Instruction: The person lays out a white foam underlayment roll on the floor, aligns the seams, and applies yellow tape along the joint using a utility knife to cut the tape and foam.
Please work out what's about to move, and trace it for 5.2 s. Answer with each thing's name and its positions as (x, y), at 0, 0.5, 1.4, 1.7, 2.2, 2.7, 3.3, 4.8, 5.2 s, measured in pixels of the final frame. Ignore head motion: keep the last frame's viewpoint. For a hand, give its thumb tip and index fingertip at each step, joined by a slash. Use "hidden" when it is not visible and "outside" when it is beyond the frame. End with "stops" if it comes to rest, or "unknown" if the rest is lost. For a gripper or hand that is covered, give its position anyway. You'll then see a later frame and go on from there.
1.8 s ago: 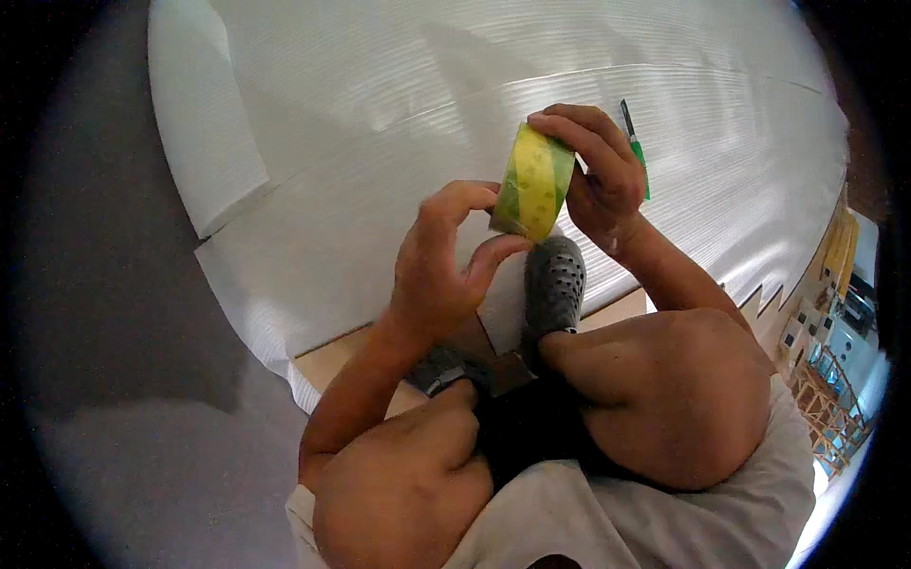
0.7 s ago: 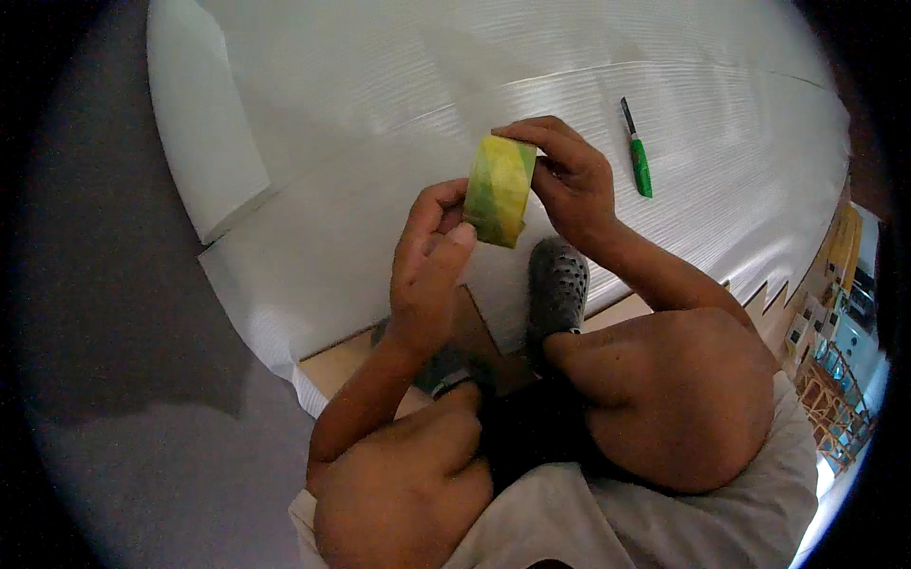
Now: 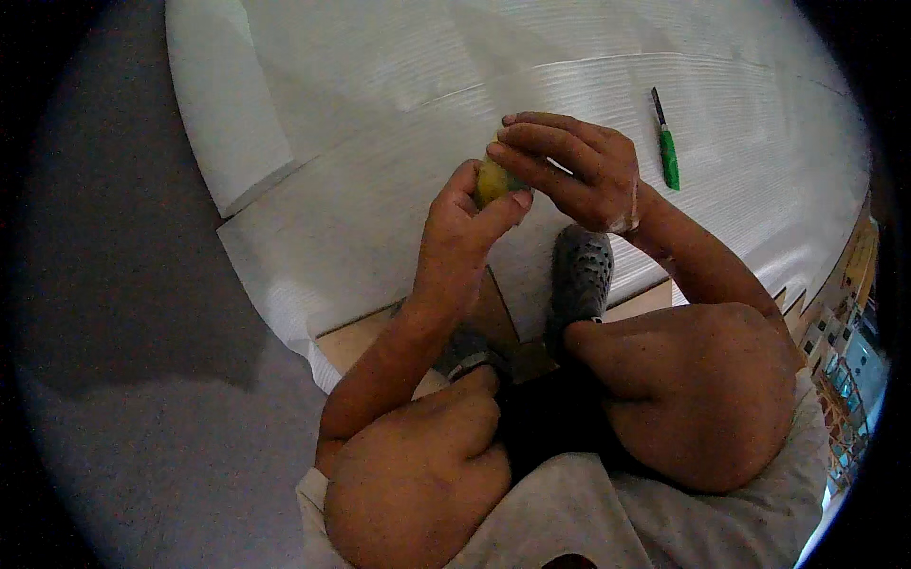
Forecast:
yellow-green tape roll: (498, 179) (516, 173) (516, 180) (516, 178) (515, 185) (515, 182) (471, 155) (590, 123) (583, 83)
left hand: (524, 189)/(517, 177) (522, 213)/(511, 181) (520, 215)/(507, 164) (517, 209)/(508, 164) (484, 195)/(521, 180) (495, 215)/(515, 164) (497, 205)/(471, 146) (282, 196)/(284, 192) (252, 213)/(244, 209)
right hand: (535, 169)/(500, 150) (529, 152)/(514, 118) (532, 154)/(515, 143) (531, 154)/(514, 141) (532, 160)/(518, 140) (530, 162)/(518, 140) (514, 180)/(508, 156) (592, 145)/(593, 120) (588, 98)/(589, 79)

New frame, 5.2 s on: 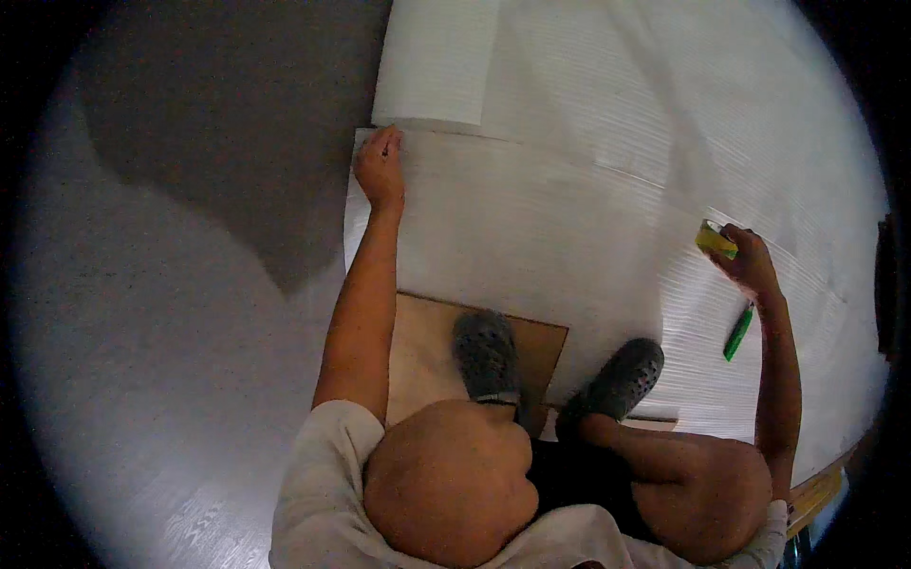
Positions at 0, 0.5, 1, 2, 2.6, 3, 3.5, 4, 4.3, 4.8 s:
yellow-green tape roll: (716, 239) (705, 230) (720, 221) hidden (795, 261) stops
green utility knife: (744, 319) (744, 319) (744, 319) (744, 319) (744, 319) (744, 319) (772, 327) (813, 325) (809, 323) (802, 323)
left hand: (396, 137)/(391, 129) (394, 127)/(387, 123) (385, 128)/(377, 127) (363, 136)/(350, 132) (473, 176)/(459, 137) (364, 176)/(338, 154) (648, 244)/(681, 227) (667, 226)/(692, 216) (665, 225)/(683, 216) (831, 206)/(838, 202)
right hand: (712, 253)/(722, 239) (698, 237)/(709, 225) (720, 234)/(730, 222) (775, 249)/(788, 253) (727, 246)/(747, 222) (696, 241)/(713, 213) (749, 330)/(759, 330) (789, 329)/(795, 337) (785, 328)/(792, 334) (779, 330)/(788, 334)

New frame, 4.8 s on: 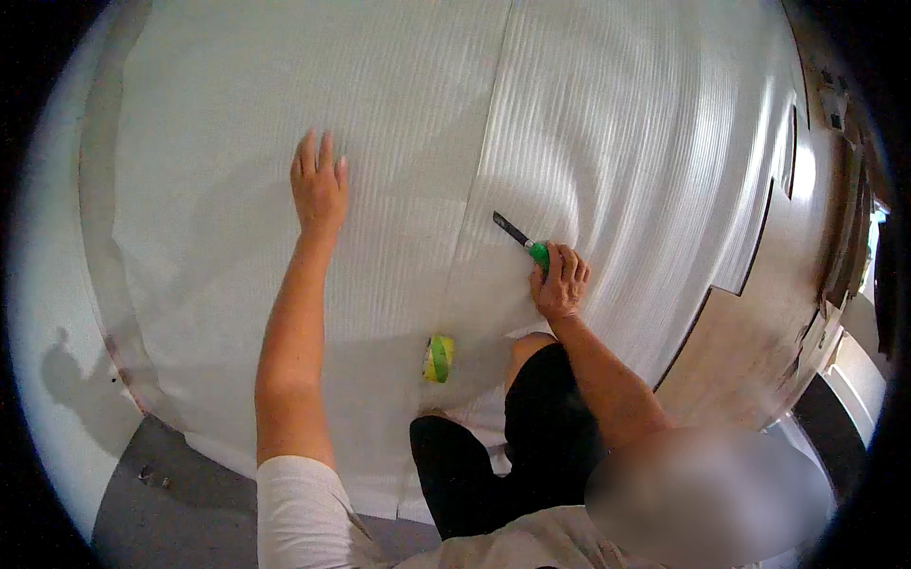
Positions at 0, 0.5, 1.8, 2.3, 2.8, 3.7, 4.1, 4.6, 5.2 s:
yellow-green tape roll: (438, 358) (438, 358) (443, 344) outside outside outside stops
green utility knife: (531, 246) (531, 255) (578, 180) (578, 180) (578, 180) (557, 168) (626, 150) (617, 45) outside
left hand: (342, 157)/(328, 133) (408, 71)/(396, 45) (407, 85)/(395, 57) (401, 85)/(389, 57) (400, 85)/(390, 58) (397, 80)/(386, 51) (391, 90)/(379, 58) (379, 97)/(367, 71) (389, 118)/(374, 92)
right hand: (538, 268)/(550, 242) (543, 287)/(550, 258) (444, 338)/(435, 341) outside outside (551, 150)/(563, 127) (624, 172)/(644, 155) outside outside

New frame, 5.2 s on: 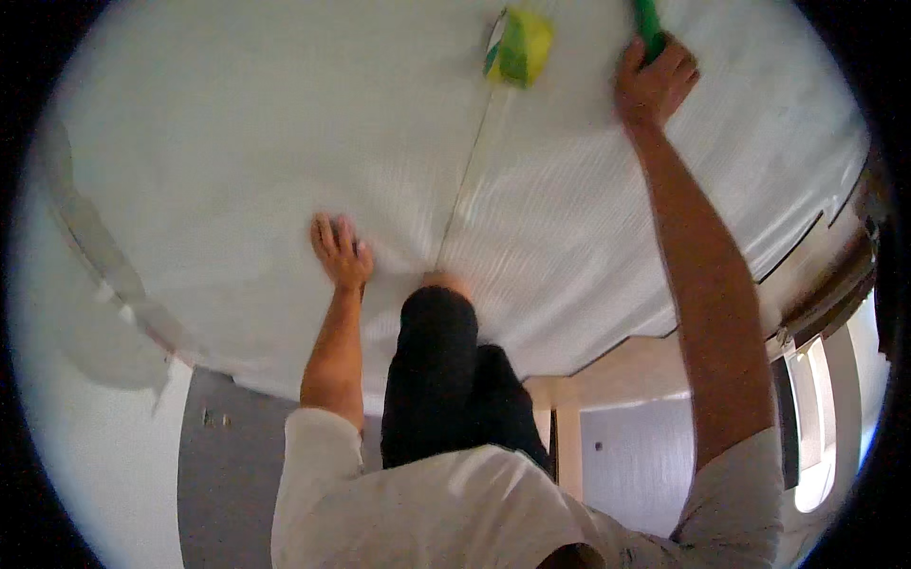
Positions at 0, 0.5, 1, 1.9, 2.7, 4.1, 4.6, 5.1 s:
yellow-green tape roll: (518, 47) (518, 47) (518, 47) (518, 47) (518, 47) (548, 95) hidden hidden
green utility knife: (646, 14) (609, 27) (594, 43) hidden hidden hidden hidden hidden
right hand: (633, 35)/(663, 36) (609, 71)/(640, 59) (599, 84)/(628, 71) unknown

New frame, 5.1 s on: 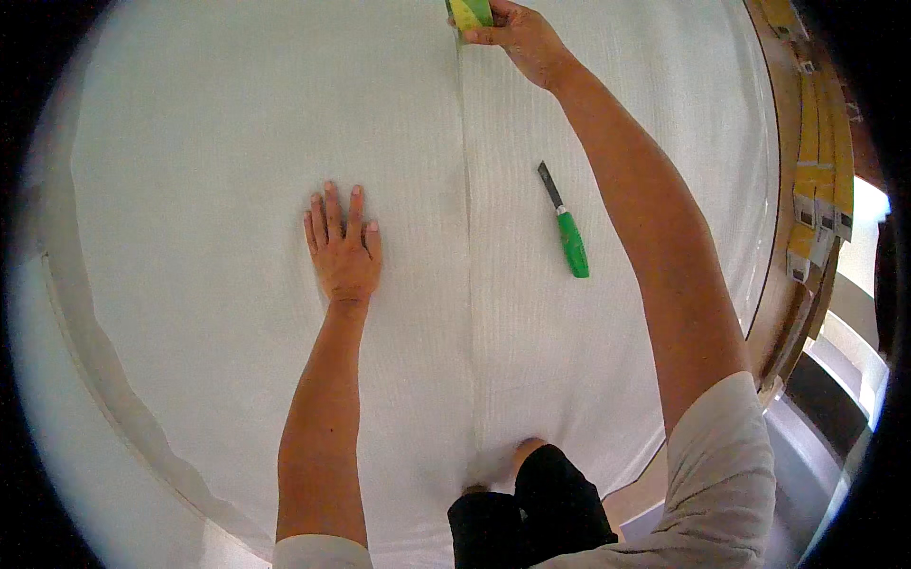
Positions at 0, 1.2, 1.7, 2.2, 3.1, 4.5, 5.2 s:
yellow-green tape roll: (470, 13) hidden (452, 33) stops
green utility knife: (565, 222) (565, 222) (586, 224) (536, 44) (518, 53) outside outside
left hand: (369, 223)/(356, 186) (366, 220)/(356, 186) (376, 250)/(362, 214) (384, 247)/(370, 214) outside outside outside
right hand: (464, 22)/(458, 5) (478, 276)/(471, 260) (579, 259)/(600, 236) (547, 77)/(562, 57) (522, 88)/(537, 70) outside outside

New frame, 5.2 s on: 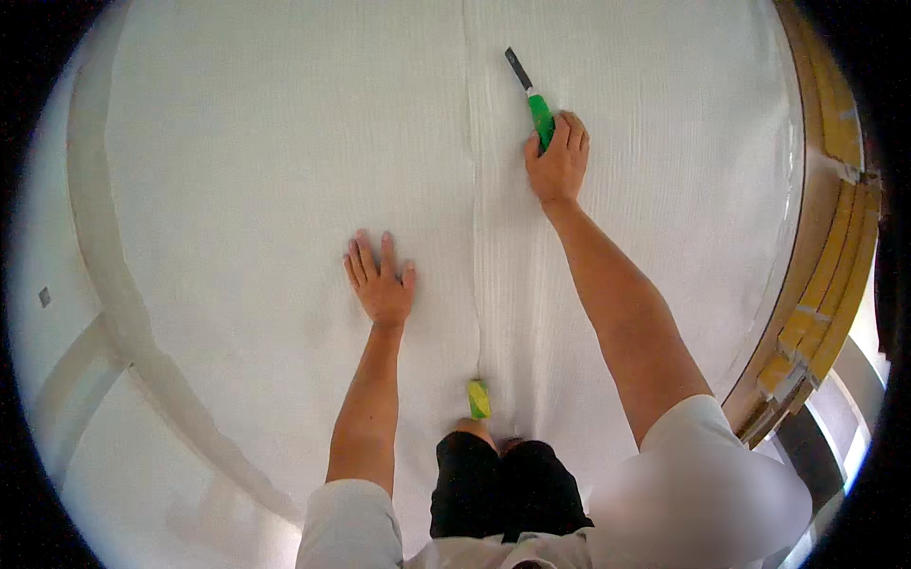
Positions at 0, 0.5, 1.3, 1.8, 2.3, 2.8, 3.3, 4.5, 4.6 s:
yellow-green tape roll: (478, 398) (478, 398) (478, 398) (478, 398) (478, 436) (487, 315) outside outside outside
green utility knife: (535, 102) (537, 109) (545, 131) stops
left hand: (409, 259)/(386, 233) (359, 34)/(339, 13) (359, 22)/outside (377, 27)/(363, 2) (380, 44)/(366, 18) (382, 47)/(368, 20) (386, 32)/(370, 8) (391, 42)/(376, 19) (394, 13)/outside
right hand: (536, 133)/(559, 115) (533, 142)/(557, 121) (542, 161)/(567, 139) (487, 338)/(499, 321) (458, 419)/(464, 423) (495, 310)/(490, 325) outside outside outside

